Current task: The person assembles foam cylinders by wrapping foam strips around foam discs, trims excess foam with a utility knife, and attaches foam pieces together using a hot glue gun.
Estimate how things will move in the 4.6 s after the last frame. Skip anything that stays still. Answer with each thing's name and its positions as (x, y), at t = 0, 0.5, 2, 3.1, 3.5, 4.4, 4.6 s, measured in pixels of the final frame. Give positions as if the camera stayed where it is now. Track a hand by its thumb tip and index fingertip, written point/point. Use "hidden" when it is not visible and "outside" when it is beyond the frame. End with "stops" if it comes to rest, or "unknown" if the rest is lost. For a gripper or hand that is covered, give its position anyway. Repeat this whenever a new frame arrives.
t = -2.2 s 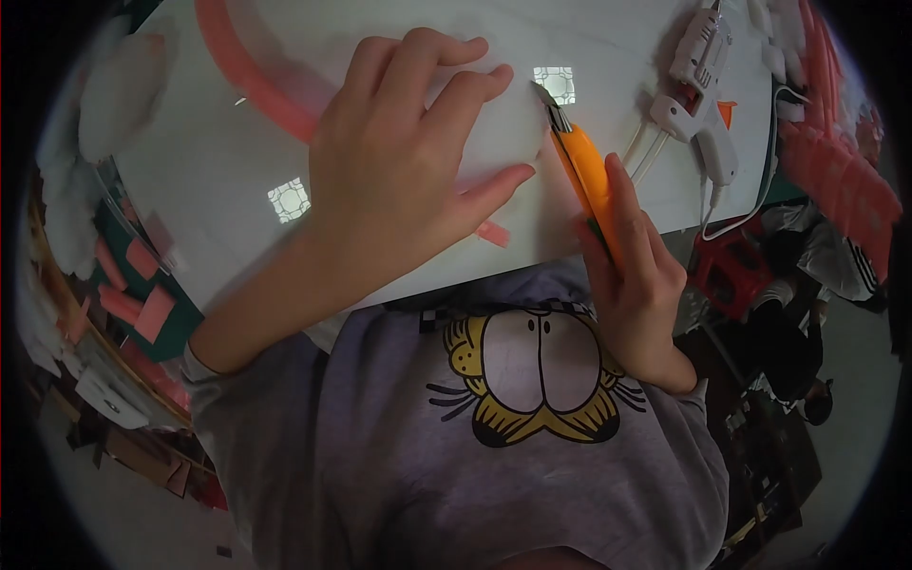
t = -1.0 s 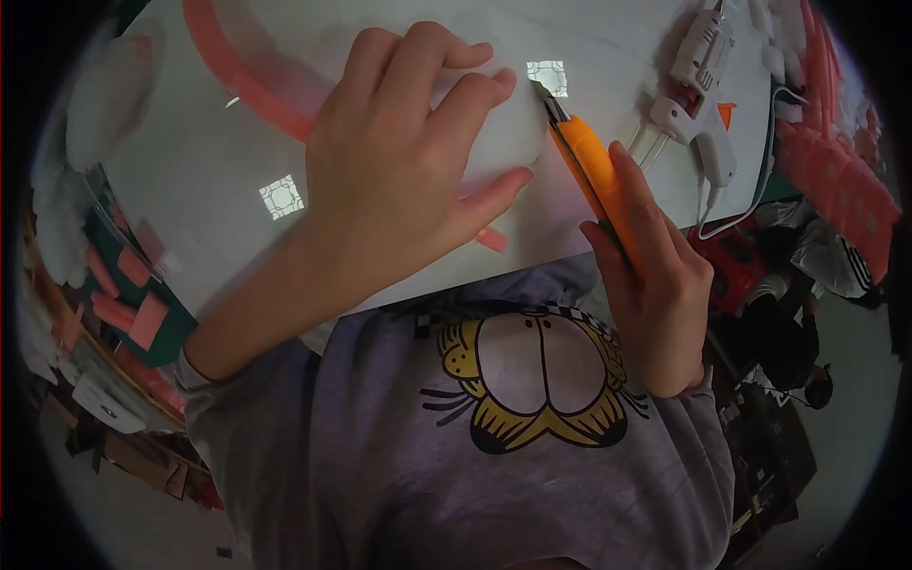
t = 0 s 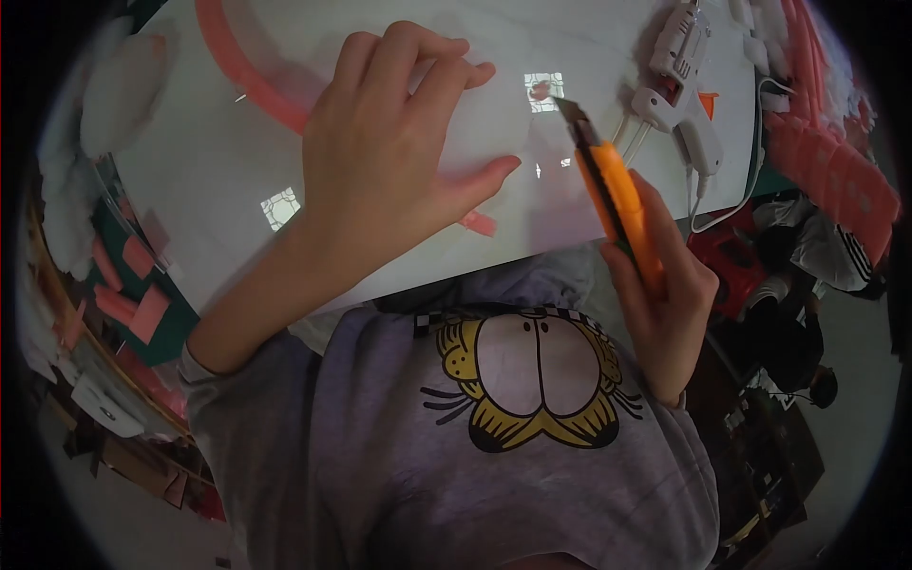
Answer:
orange utility knife: (617, 201) (615, 192) (574, 173) (575, 178) (579, 182) (589, 201) (628, 204)
white foam disc: (463, 117) (451, 123) (453, 138) (453, 135) (453, 135) (463, 130) (465, 135)
small pink foam scrap: (540, 91) (527, 72) stops
left hand: (472, 156)/(483, 77) (460, 186)/(465, 66) (470, 149)/(424, 87) (465, 151)/(423, 88) (467, 152)/(426, 89) (474, 152)/(437, 83) (466, 152)/(442, 79)
right hand: (602, 254)/(629, 175) (595, 240)/(631, 165) (584, 225)/(575, 140) (583, 228)/(580, 142) (589, 234)/(587, 148) (593, 246)/(600, 170) (604, 244)/(640, 171)

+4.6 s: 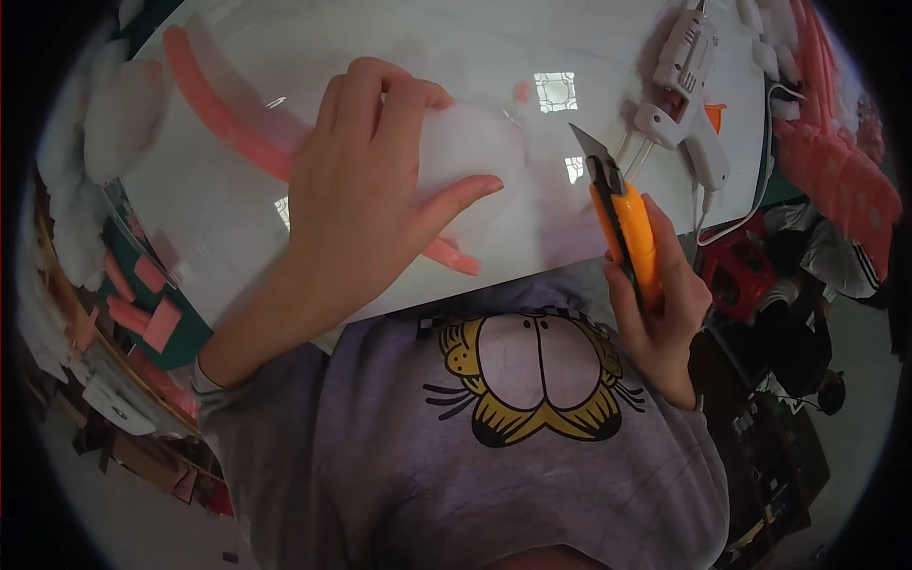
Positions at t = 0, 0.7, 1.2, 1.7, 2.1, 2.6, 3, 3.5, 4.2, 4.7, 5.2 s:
orange utility knife: (626, 228) (575, 212) (555, 188) (570, 216) (599, 228) (653, 239) (690, 231) hidden hidden hidden hidden
white foam disc: (459, 162) (458, 154) (456, 153) (456, 156) (463, 158) (472, 165) (467, 167) (453, 147) (435, 145) (440, 151) (462, 184)
left hand: (461, 177)/(433, 106) (480, 184)/(448, 111) (470, 179)/(444, 115) (471, 178)/(437, 114) (476, 181)/(441, 114) (492, 204)/(491, 118) (487, 201)/(503, 128) (479, 210)/(476, 95) (481, 188)/(467, 102) (467, 184)/(459, 105) (481, 210)/(480, 145)
right hand: (601, 267)/(637, 195) (579, 255)/(592, 189) (567, 245)/(572, 166) (578, 261)/(588, 190) (595, 266)/(614, 200) (656, 287)/(647, 194) (688, 294)/(685, 184) unknown

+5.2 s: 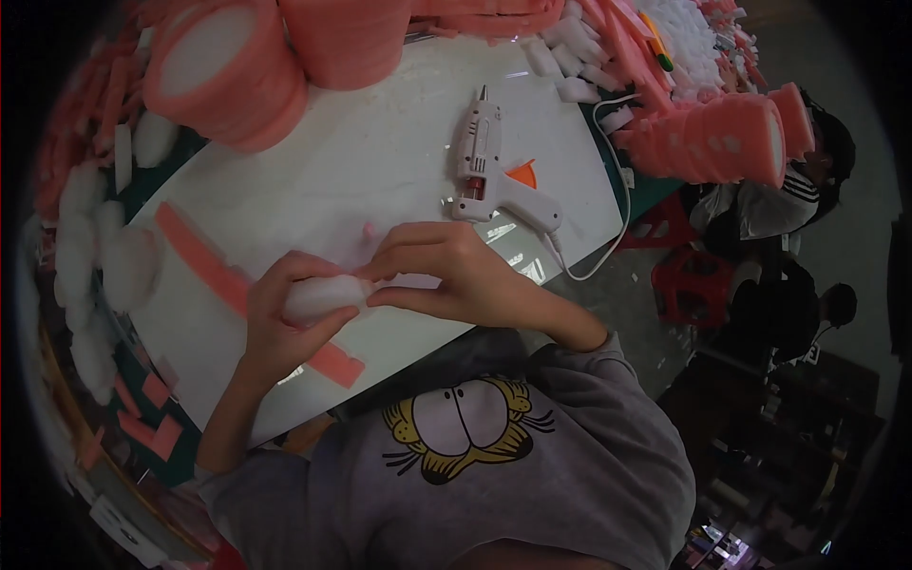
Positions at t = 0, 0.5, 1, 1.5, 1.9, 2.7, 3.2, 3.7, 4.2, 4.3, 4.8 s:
white foam disc: (322, 296) (341, 345) (282, 296) (291, 280) (297, 284) (124, 246) (339, 271) (344, 275) (310, 288) (309, 285) (332, 268)
long pink foam strip: (244, 296) (244, 296) (244, 296) (244, 296) (244, 296) (290, 291) (362, 282) (343, 252) (309, 267) (293, 279) (310, 271)
left hand: (349, 312)/(328, 273) (359, 348)/(344, 337) (312, 301)/(264, 285) (314, 289)/(285, 265) (320, 283)/(298, 260) (88, 269)/(74, 248) (337, 296)/(286, 233) (336, 294)/(329, 256) (325, 296)/(295, 252) (318, 303)/(296, 253) (217, 317)/(211, 290)
right hand: (383, 304)/(369, 281) (437, 243)/(434, 229) (377, 246)/(362, 233) (530, 66)/(515, 45) (591, 17)/(591, 10) (358, 346)/(320, 308) (451, 303)/(441, 262) (403, 299)/(421, 219) (356, 296)/(323, 263) (362, 289)/(328, 257) (372, 279)/(349, 234)

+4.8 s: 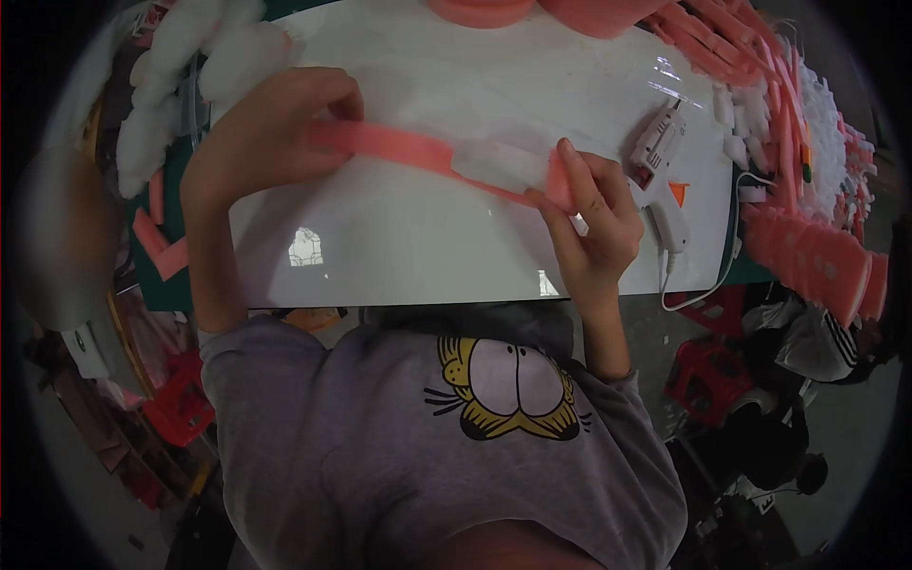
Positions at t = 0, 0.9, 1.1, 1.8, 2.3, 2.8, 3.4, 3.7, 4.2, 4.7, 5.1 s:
white foam disc: (506, 165) (505, 166) (502, 168) (497, 171) (510, 186) (494, 162) (467, 207) (465, 210) (463, 205) (465, 165) (435, 61)
long pink foam strip: (453, 160) (484, 158) (474, 166) (474, 177) (479, 169) (448, 176) (383, 223) (382, 224) (381, 220) (379, 211) (380, 162)
white hot glue gun: (654, 175) (654, 175) (654, 175) (654, 175) (654, 175) (662, 178) (655, 191) (643, 189) (644, 186) (688, 182) (658, 174)
left hand: (332, 150)/(346, 118) (485, 193)/(516, 169) (479, 196)/(519, 179) (473, 195)/(512, 185) (477, 199)/(519, 187) (463, 152)/(489, 103) (459, 169)/(499, 127) (457, 174)/(497, 129) (455, 166)/(494, 119) (443, 125)/(473, 76) (389, 63)/(418, 22)
right hand: (531, 200)/(554, 144) (542, 210)/(552, 145) (535, 221)/(540, 149) (532, 213)/(531, 150) (662, 235)/(713, 196) (668, 205)/(688, 171) (696, 267)/(627, 237) (679, 250)/(623, 239) (671, 239)/(625, 225) (670, 216)/(669, 202) (644, 205)/(687, 169)

